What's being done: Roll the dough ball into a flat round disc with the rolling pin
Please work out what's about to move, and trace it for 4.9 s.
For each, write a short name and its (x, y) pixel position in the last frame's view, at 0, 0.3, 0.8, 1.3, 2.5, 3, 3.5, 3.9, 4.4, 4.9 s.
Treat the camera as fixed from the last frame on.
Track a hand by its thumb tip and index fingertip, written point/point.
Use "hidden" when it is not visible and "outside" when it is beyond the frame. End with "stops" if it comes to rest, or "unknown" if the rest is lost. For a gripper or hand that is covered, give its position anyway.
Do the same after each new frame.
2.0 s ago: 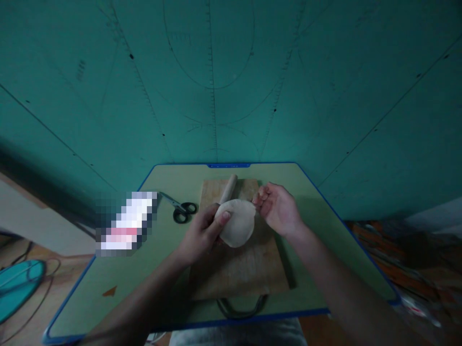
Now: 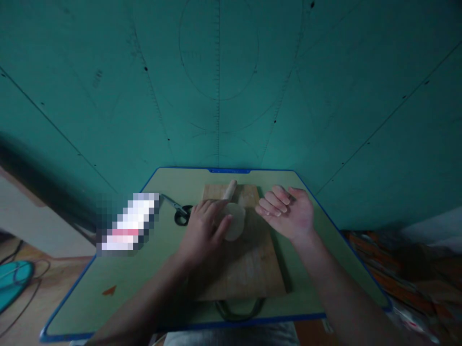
left hand: (229, 217)/(231, 206) (243, 230)/(243, 236) (247, 235)/(241, 246) (245, 239)/(245, 242) (242, 242)/(243, 248) (243, 241)/(238, 248) (241, 244)/(240, 249) (241, 244)/(237, 249) stops
right hand: (286, 188)/(289, 205) (279, 199)/(284, 226) (269, 206)/(278, 231) (273, 203)/(279, 228) (264, 220)/(275, 242) (262, 220)/(275, 244) (265, 219)/(276, 243) (264, 221)/(275, 245) (262, 225)/(273, 248) (257, 227)/(273, 250)

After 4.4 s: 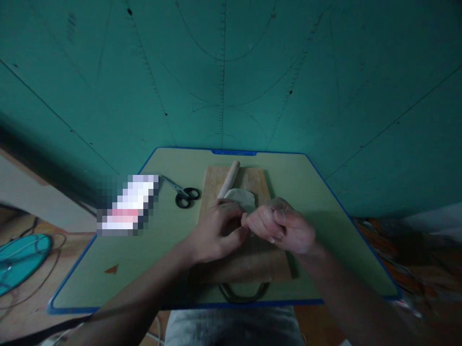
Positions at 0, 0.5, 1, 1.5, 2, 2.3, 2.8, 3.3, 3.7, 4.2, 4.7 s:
left hand: (247, 230)/(240, 235) (243, 230)/(240, 234) (242, 231)/(240, 235) (247, 229)/(246, 232) (251, 222)/(245, 226) (249, 221)/(245, 225) (246, 212)/(237, 228) (242, 214)/(237, 227) (241, 212)/(235, 226) (224, 197)/(213, 193) (223, 200)/(218, 194)
right hand: (274, 213)/(284, 237) (268, 215)/(283, 240) (270, 217)/(283, 237) (281, 207)/(290, 232) (258, 220)/(250, 220) (249, 226)/(240, 222) (244, 223)/(247, 212) (243, 216)/(240, 217) (246, 212)/(240, 217) (247, 199)/(243, 181) (240, 210)/(234, 190)

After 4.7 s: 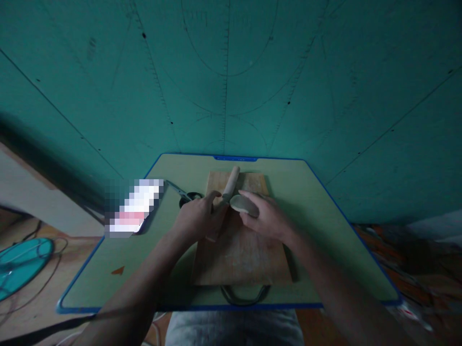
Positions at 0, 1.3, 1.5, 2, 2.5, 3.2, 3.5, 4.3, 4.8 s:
pale dough disc: (244, 205) (248, 202) (248, 202) (246, 202) (247, 205) (252, 198) stops
left hand: (225, 203)/(220, 198) (237, 209)/(232, 208) (236, 210)/(234, 203) (237, 208)/(235, 195) (235, 205)/(236, 200) (239, 214)/(241, 198) (240, 211)/(236, 198) (236, 208)/(232, 218) (236, 209)/(232, 218)
right hand: (241, 213)/(236, 194) (245, 200)/(246, 195) (246, 199)/(247, 195) (248, 196)/(247, 193) (247, 198)/(246, 196) (253, 191)/(253, 189) (256, 189)/(255, 189) stops

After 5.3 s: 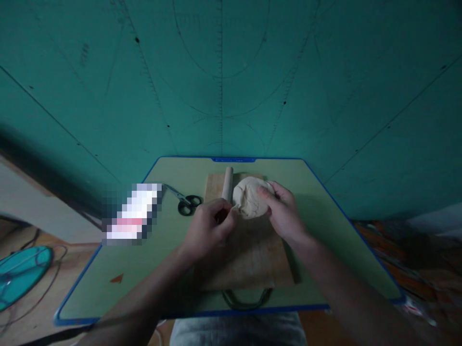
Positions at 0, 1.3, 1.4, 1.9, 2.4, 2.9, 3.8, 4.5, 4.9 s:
pale dough disc: (253, 197) (250, 201) (249, 202) (244, 208) (240, 209) (238, 216) (242, 223) (249, 213) (244, 219)
left hand: (234, 211)/(231, 221) (243, 215)/(241, 216) (243, 215)/(240, 217) (239, 211)/(235, 224) (236, 212)/(229, 223) (233, 211)/(224, 223) (239, 225)/(231, 235) (243, 220)/(236, 231) (244, 221)/(234, 234)
right hand: (255, 187)/(254, 188) (255, 189)/(254, 189) (253, 191)/(251, 190) (248, 197)/(246, 196) (240, 212)/(242, 205) (237, 220)/(240, 213) (236, 221)/(239, 211) (245, 202)/(246, 204) (244, 211)/(239, 210)

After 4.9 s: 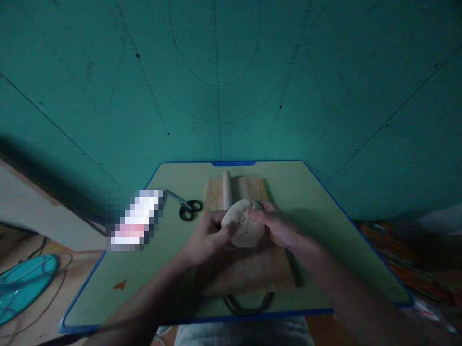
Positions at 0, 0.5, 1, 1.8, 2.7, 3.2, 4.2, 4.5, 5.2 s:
pale dough disc: (243, 223) (246, 226) (246, 222) (245, 211) (241, 211) (242, 214) (240, 213) (240, 215) (240, 210)
left hand: (243, 225)/(234, 238) (240, 224)/(234, 236) (245, 225)/(235, 242) (239, 220)/(235, 227) (234, 210)/(226, 224) (241, 217)/(232, 231) (241, 226)/(229, 241) (238, 225)/(228, 243) (234, 212)/(228, 227)
right hand: (243, 215)/(239, 215) (240, 223)/(237, 218) (240, 217)/(237, 214) (238, 217)/(238, 200) (238, 212)/(238, 207) (240, 212)/(239, 210) (238, 214)/(236, 208) (238, 223)/(237, 219) (240, 211)/(237, 208)

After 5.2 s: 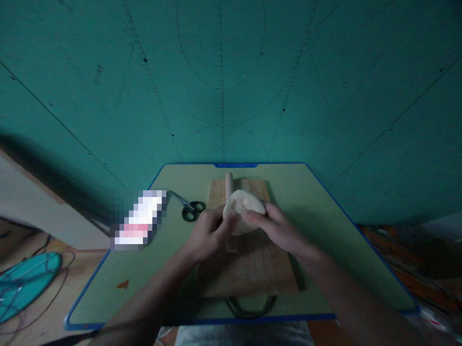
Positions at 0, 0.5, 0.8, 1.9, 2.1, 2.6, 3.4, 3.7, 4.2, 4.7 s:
pale dough disc: (243, 211) (250, 217) (250, 218) (242, 217) stops
wooden rolling pin: (230, 199) (229, 203) (223, 195) (242, 212) (242, 216) (241, 216) (243, 222) (241, 214) (240, 206) (240, 204)
left hand: (237, 213)/(230, 228) (239, 230)/(229, 204) (221, 210)/(219, 191) (217, 202)/(209, 219) (215, 201)/(210, 216) (217, 205)/(215, 201) (218, 213)/(216, 211) (217, 201)/(215, 207) (216, 191)/(211, 198) (217, 187)/(212, 190)
right hand: (243, 212)/(239, 209) (248, 236)/(245, 222) (248, 224)/(248, 197) (269, 186)/(268, 178) (263, 190)/(259, 190) (261, 199)/(257, 188) (265, 206)/(262, 203) (260, 195)/(261, 201) (256, 186)/(259, 191) (255, 182)/(257, 185)

